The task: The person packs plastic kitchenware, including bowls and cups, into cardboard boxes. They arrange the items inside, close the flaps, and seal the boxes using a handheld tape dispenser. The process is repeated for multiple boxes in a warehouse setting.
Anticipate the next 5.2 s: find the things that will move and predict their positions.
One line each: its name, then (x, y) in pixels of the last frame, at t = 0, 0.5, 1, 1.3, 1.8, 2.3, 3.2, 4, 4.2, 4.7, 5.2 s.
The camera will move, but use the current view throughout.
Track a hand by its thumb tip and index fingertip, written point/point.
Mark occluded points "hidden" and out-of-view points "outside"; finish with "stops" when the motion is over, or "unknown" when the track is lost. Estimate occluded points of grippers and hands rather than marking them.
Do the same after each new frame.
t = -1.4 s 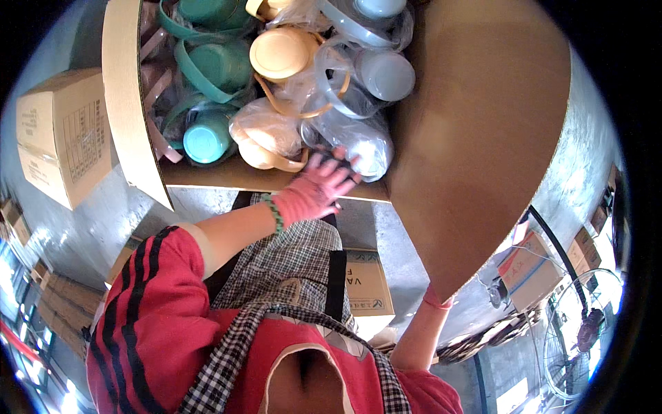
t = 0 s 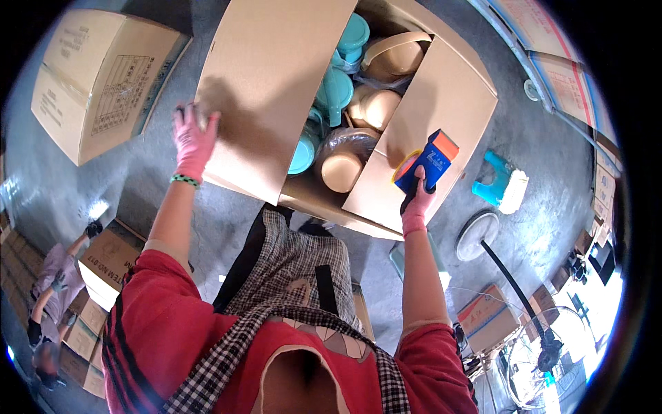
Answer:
large cardboard box: (341, 114) (308, 172) (339, 100) (348, 102) (369, 115) (369, 115) (381, 115) (341, 116) (345, 107) (336, 100) (325, 98)
blue and orange tape dispenser: (427, 164) (429, 162) (503, 136) (437, 166) (442, 189) (429, 198) (424, 178) (510, 97) (513, 94) (396, 34) (408, 85)
left hand: (216, 115)/(191, 100) (148, 188)/(166, 186) (265, 125)/(236, 98) (343, 128)/(340, 99) (316, 117)/(308, 114) (294, 112)/(284, 107) (319, 65)/(304, 52) unknown
right hand: (420, 168)/(422, 167) (423, 164)/(424, 162) (495, 145)/(496, 142) (435, 172)/(436, 170) (431, 208)/(437, 198) (423, 226)/(434, 212) (418, 202)/(424, 186) (518, 85)/(505, 76) (538, 107)/(513, 86) (397, 55)/(404, 49) (414, 97)/(411, 94)

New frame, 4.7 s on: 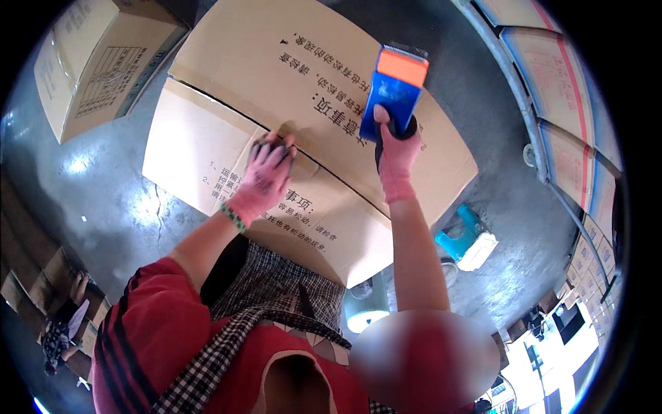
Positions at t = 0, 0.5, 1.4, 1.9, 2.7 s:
large cardboard box: (310, 145) (299, 142) (276, 137) (280, 130) (322, 166)
blue and orange tape dispenser: (393, 93) (381, 161) (320, 171) (259, 131) (433, 265)
right hand: (385, 119)/(396, 111) (379, 180)/(382, 168) (323, 199)/(339, 177) (260, 148)/(286, 138) (435, 280)/(446, 262)

